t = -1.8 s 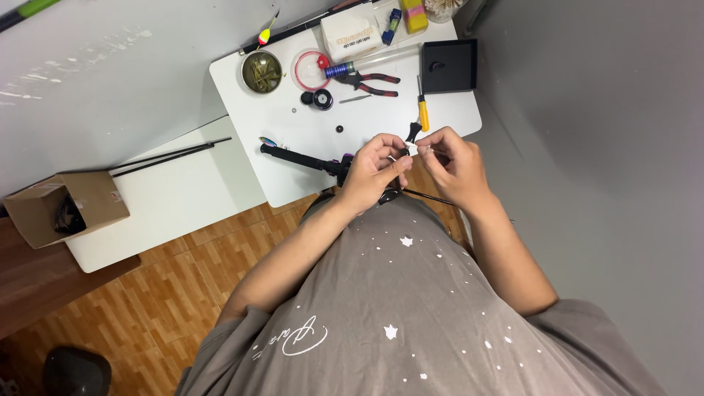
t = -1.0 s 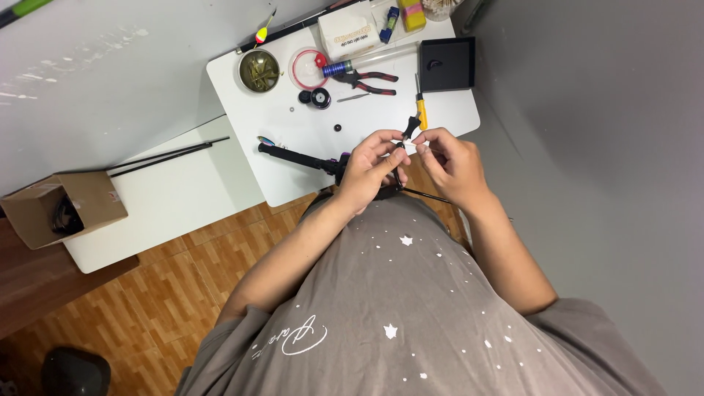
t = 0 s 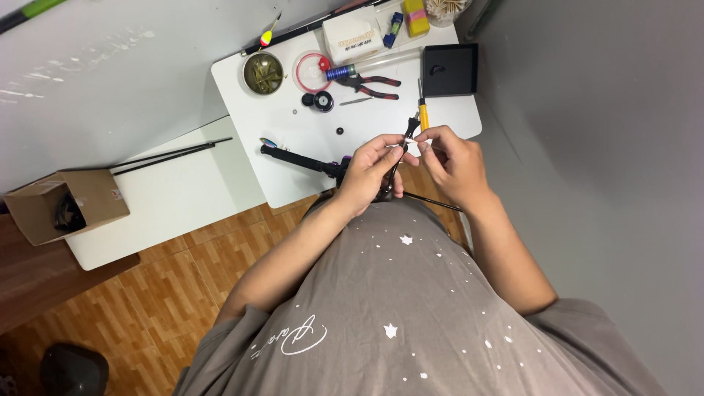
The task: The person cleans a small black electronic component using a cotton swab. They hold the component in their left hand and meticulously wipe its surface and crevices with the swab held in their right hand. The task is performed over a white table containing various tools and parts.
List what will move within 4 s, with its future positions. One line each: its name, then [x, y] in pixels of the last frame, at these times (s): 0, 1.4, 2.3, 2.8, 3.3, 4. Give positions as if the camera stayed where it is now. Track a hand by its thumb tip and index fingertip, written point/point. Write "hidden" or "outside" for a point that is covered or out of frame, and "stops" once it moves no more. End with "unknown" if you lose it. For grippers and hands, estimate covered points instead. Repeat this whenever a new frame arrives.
cotton swab: [421, 143] [420, 150] [426, 143] [437, 147] [441, 148] [450, 141]
right hand: [423, 144]/[424, 139] [419, 151]/[422, 143] [427, 145]/[429, 139] [433, 144]/[435, 140] [436, 144]/[437, 142] [448, 140]/[449, 138]

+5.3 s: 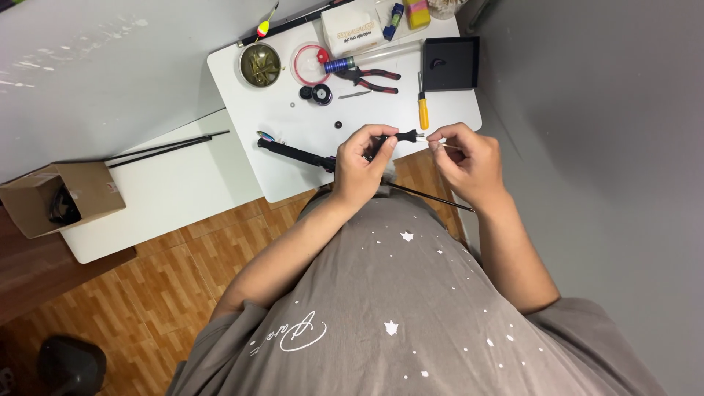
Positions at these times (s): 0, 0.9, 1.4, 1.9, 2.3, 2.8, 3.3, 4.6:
black fishing reel handle: [389, 139] [379, 148] [391, 152] [391, 153] [389, 154] [387, 155] [392, 157] [388, 148]
cotton swab: [448, 145] [423, 148] [418, 146] [418, 146] [413, 148] [411, 149] [416, 150] [409, 143]
left hand: [395, 141]/[396, 134] [379, 130]/[392, 131] [388, 136]/[403, 140] stops
right hand: [435, 143]/[438, 140] [422, 150]/[423, 146] [416, 146]/[417, 141] stops

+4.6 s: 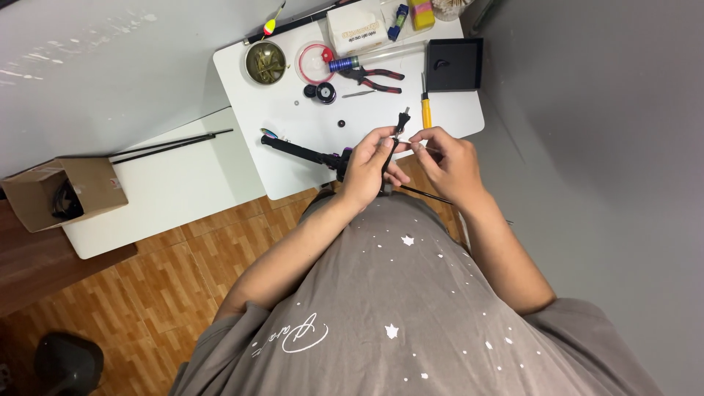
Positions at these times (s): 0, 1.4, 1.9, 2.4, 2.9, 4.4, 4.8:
black fishing reel handle: [392, 148] [395, 154] [396, 156] [401, 156] [399, 157] [414, 144] [415, 138]
cotton swab: [414, 144] [414, 143] [418, 144] [424, 149] [425, 144] [450, 134] [446, 136]
left hand: [388, 138]/[399, 133] [394, 142]/[401, 134] [396, 143]/[401, 137] [402, 143]/[407, 141] [401, 144]/[408, 137] [415, 144]/[417, 139] [411, 136]/[417, 135]
right hand: [416, 146]/[418, 140] [416, 144]/[416, 138] [418, 145]/[420, 140] [422, 148]/[423, 143] [424, 146]/[427, 140] [447, 132]/[450, 128] [447, 137]/[449, 131]

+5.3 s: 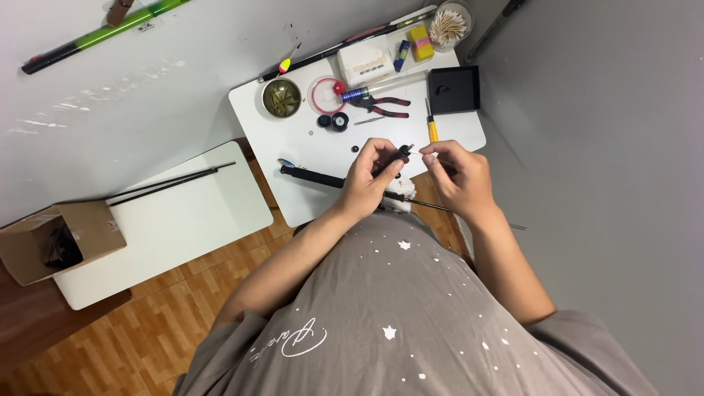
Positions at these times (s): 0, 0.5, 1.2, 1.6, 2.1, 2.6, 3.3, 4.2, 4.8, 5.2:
left hand: [401, 163]/[396, 153] [402, 164]/[405, 155] [398, 163]/[386, 161] [389, 161]/[382, 162] [390, 161]/[386, 157] [396, 158]/[386, 154] [395, 157]/[392, 149] [400, 159]/[399, 150] stops

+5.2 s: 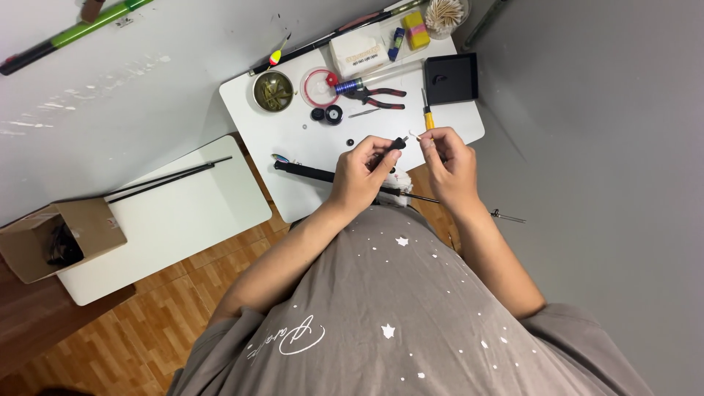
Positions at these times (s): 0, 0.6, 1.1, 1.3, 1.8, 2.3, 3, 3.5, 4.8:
black fishing reel handle: [385, 153] [383, 151] [384, 152] [384, 152] [387, 157] [390, 157] [399, 162] [385, 152] [389, 154]
cotton swab: [419, 139] [417, 151] [414, 142] [415, 142] [418, 144] [421, 144] [430, 155] [432, 153] [443, 154]
left hand: [398, 153]/[395, 150] [395, 154]/[396, 142] [394, 153]/[397, 145] [393, 153]/[398, 141] [398, 160]/[395, 154] [392, 156]/[400, 155] [400, 163]/[410, 162] [395, 156]/[396, 147] [398, 157]/[402, 147]

